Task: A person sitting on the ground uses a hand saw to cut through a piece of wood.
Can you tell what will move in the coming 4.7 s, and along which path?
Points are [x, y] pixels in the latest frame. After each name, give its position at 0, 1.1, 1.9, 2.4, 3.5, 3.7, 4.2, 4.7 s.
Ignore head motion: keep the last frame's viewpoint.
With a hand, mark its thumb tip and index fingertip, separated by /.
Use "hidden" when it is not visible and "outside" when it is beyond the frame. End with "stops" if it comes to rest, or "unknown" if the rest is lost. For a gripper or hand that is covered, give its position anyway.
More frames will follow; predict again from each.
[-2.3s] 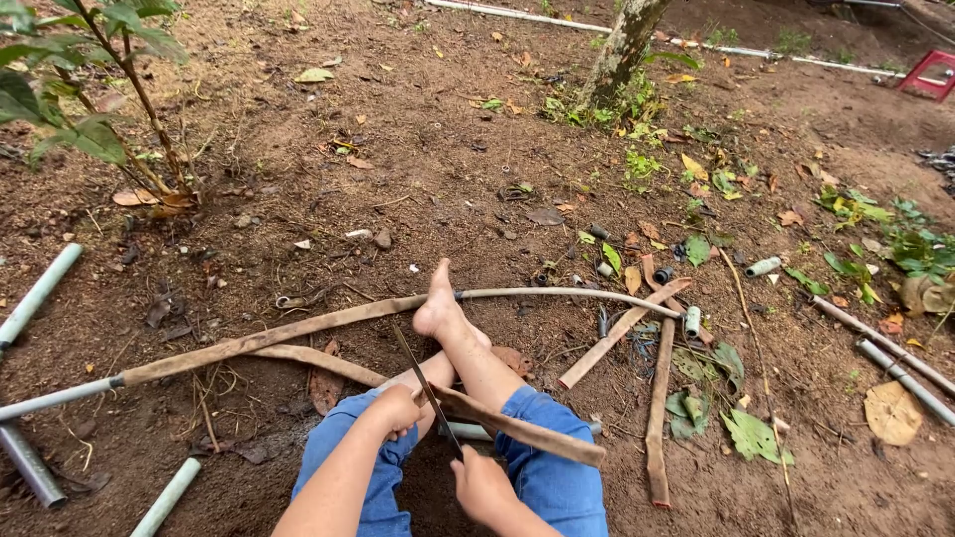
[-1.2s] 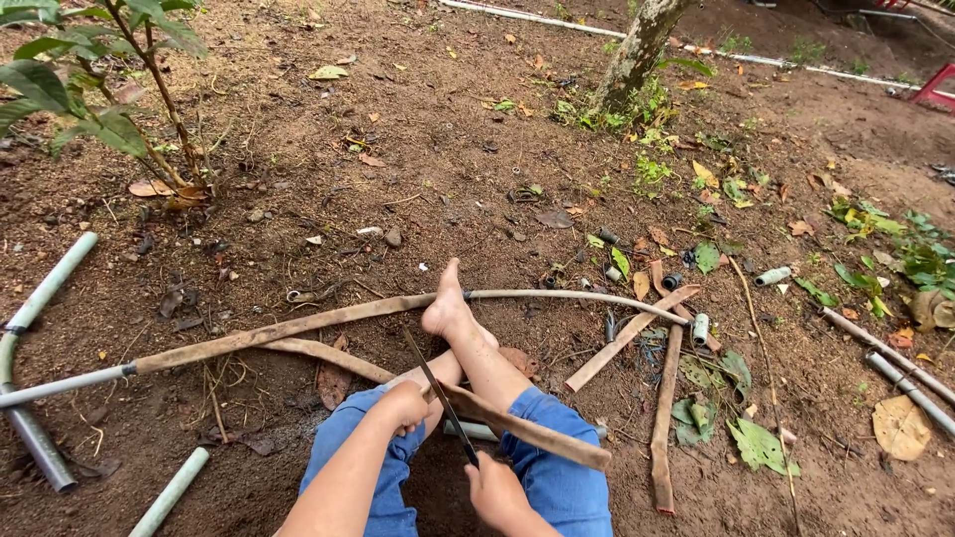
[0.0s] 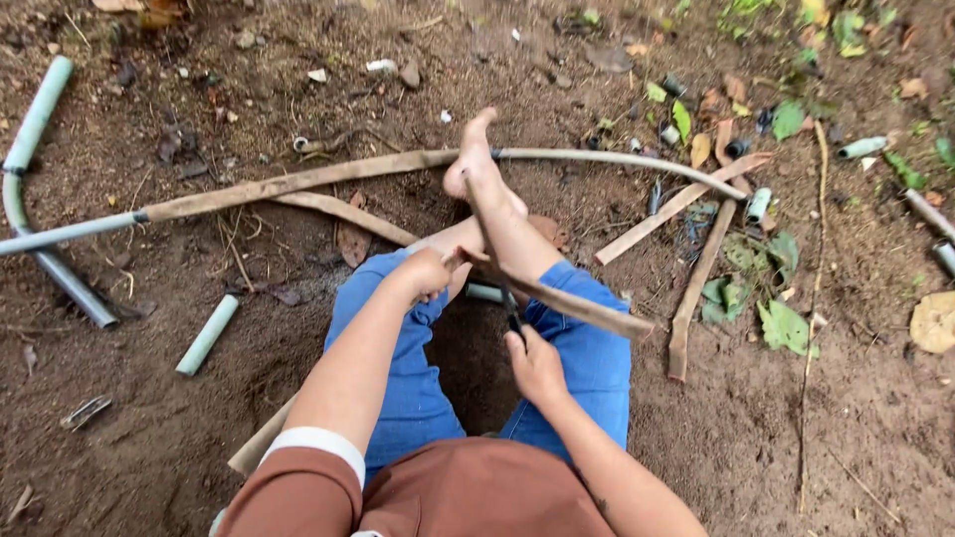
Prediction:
hand saw with narrow dark blade: [495, 265] [469, 273] [458, 257] [457, 257] [452, 251] [453, 251] [449, 247] [446, 245]
right hand: [510, 337]/[514, 332] [507, 346]/[505, 305] [496, 334]/[490, 295] [496, 335]/[490, 296] [490, 325]/[482, 287] [491, 331]/[484, 292] [482, 322]/[477, 285] [479, 314]/[472, 275]

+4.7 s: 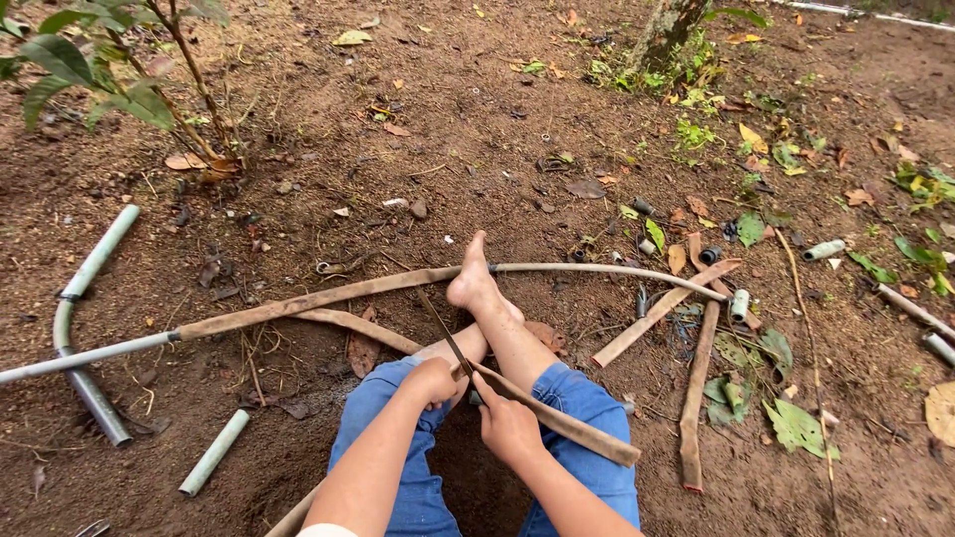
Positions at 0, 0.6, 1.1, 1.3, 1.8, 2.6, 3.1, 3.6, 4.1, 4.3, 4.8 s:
hand saw with narrow dark blade: [454, 346] [460, 356] [458, 357] [469, 376] [477, 385] [461, 357] [466, 366] [474, 373] [474, 377] [456, 353] [459, 352]
right hand: [487, 410]/[479, 373] [490, 424]/[484, 386] [490, 423]/[483, 386] [505, 450]/[498, 411] [512, 461]/[506, 421] [492, 425]/[486, 390] [504, 438]/[498, 400] [514, 442]/[505, 404] [508, 446]/[502, 408] [490, 417]/[482, 380] [492, 419]/[486, 381]

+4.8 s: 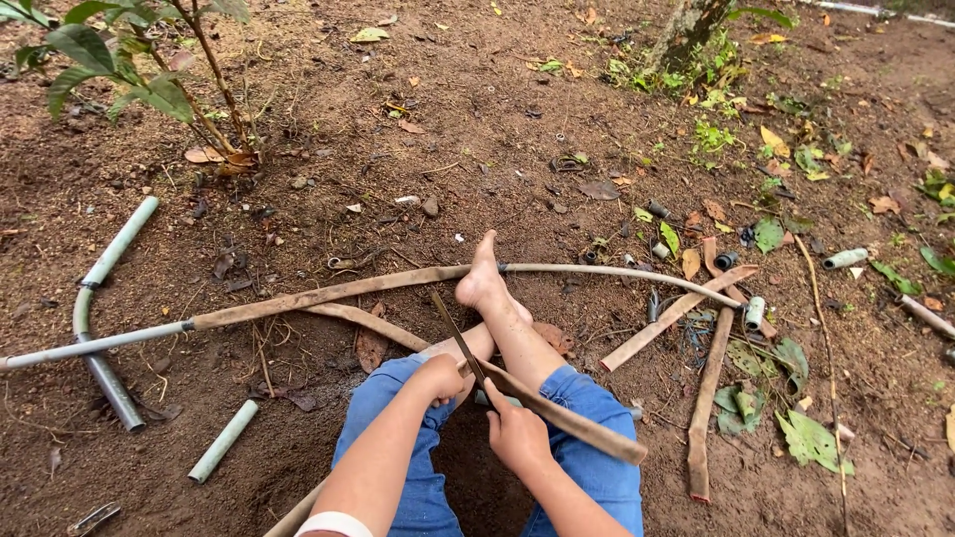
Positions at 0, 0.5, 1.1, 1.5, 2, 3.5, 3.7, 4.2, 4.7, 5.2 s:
hand saw with narrow dark blade: [464, 349] [467, 359] [461, 350] [467, 359] [461, 351] [465, 350] [467, 349] [466, 346] [466, 344] [482, 363]
left hand: [455, 387]/[453, 395] [454, 382]/[453, 389] [457, 387]/[449, 396] [471, 372]/[447, 401] [461, 391]/[451, 404] [467, 378]/[453, 397] [458, 385]/[456, 396] [461, 389]/[457, 396] [465, 394]/[461, 404] [461, 385]/[453, 386]
right hand: [496, 416]/[491, 378] [505, 430]/[499, 394] [497, 419]/[490, 385] [504, 426]/[495, 392] [495, 414]/[486, 378] [505, 418]/[495, 384] [504, 423]/[496, 386] [501, 415]/[493, 378] [502, 415]/[494, 378] [526, 436]/[516, 400]

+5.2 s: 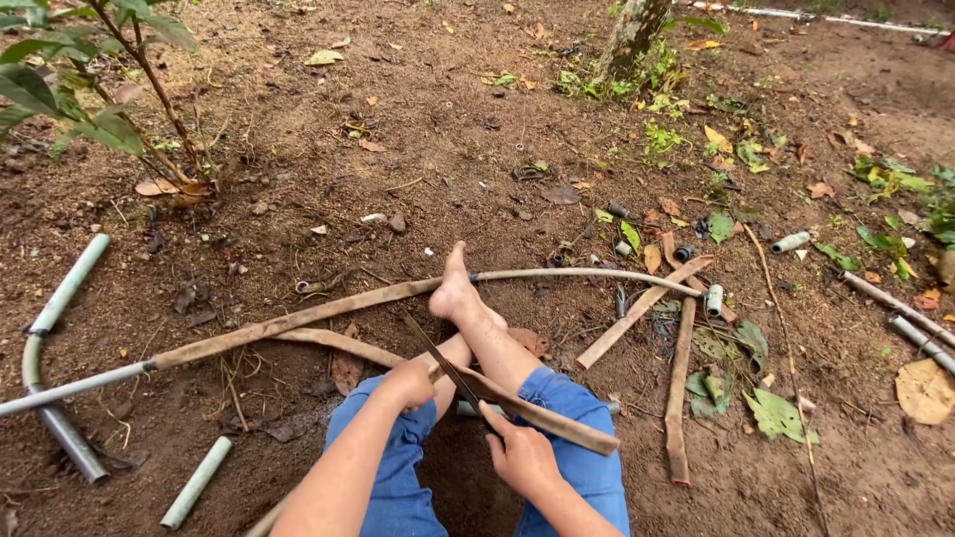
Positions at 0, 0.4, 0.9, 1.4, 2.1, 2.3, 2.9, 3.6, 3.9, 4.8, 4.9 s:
hand saw with narrow dark blade: [449, 370] [449, 361] [455, 362] [446, 370] [428, 346] [431, 349] [439, 362] [440, 359] [434, 354] [422, 339] [426, 346]
left hand: [430, 395]/[422, 396] [428, 385]/[423, 375] [426, 386]/[429, 368] [423, 390]/[415, 385] [428, 391]/[419, 398] [427, 385]/[421, 389] [428, 381]/[421, 387] [428, 386]/[421, 391] [428, 387]/[423, 390] [429, 392]/[421, 399] [426, 384]/[432, 382]
right hand: [497, 439]/[485, 404] [493, 439]/[481, 399] [514, 402]/[493, 378] [488, 442]/[480, 401] [468, 407]/[459, 373] [472, 416]/[465, 382] [486, 438]/[477, 401] [485, 428]/[474, 394] [478, 424]/[468, 389] [461, 405]/[454, 372] [469, 420]/[460, 385]

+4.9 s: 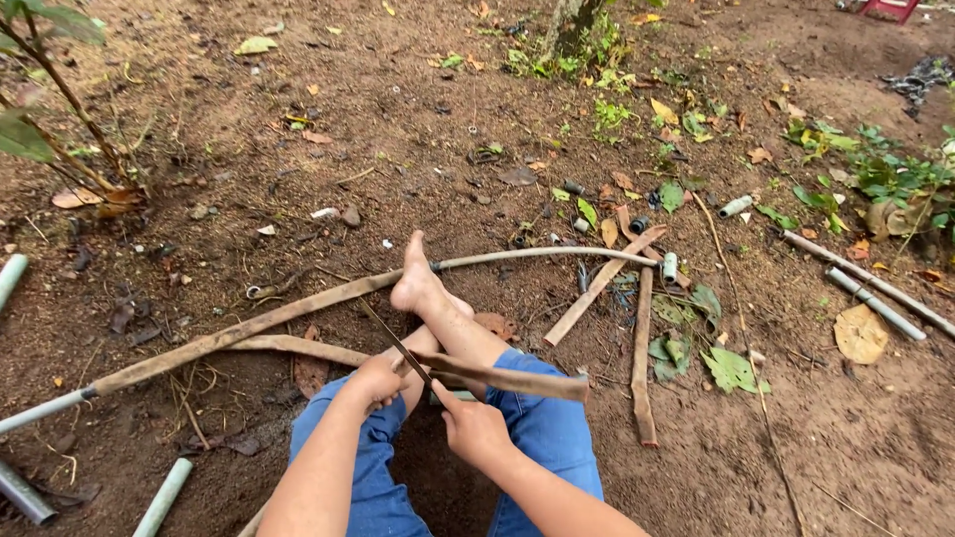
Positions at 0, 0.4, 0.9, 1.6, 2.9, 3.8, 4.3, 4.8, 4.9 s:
hand saw with narrow dark blade: [400, 346] [404, 354] [402, 346] [413, 358] [414, 360] [423, 373] [425, 376] [417, 368] [423, 377]
left hand: [404, 384]/[410, 381] [405, 384]/[400, 388] [408, 392]/[400, 398] [406, 387]/[403, 393] [402, 394]/[400, 404] stops
right hand: [450, 416]/[438, 382] [454, 420]/[444, 386] [448, 411]/[437, 377] [465, 426]/[452, 391] [461, 420]/[450, 387] [472, 449]/[464, 411] [473, 452]/[464, 413] [462, 437]/[453, 401] [468, 446]/[458, 409]

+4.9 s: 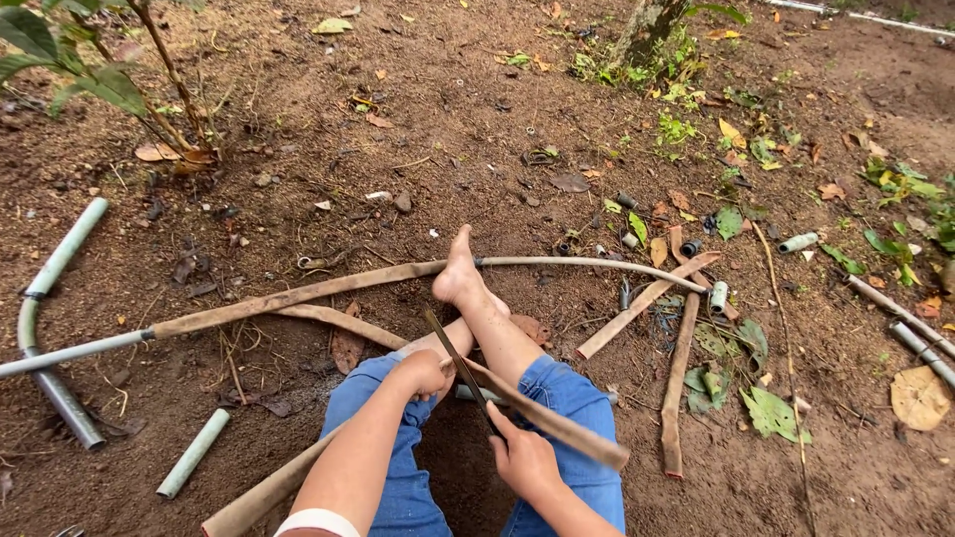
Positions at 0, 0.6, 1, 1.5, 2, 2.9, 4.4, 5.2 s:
hand saw with narrow dark blade: [463, 368] [461, 365] [456, 350] [455, 349] [451, 347] [445, 340] [455, 356] [449, 344]
right hand: [498, 442]/[493, 405] [496, 438]/[491, 403] [491, 423]/[487, 388] [487, 419]/[482, 383] [486, 414]/[480, 379] [480, 405]/[471, 369] [494, 424]/[488, 389] [481, 415]/[477, 378]

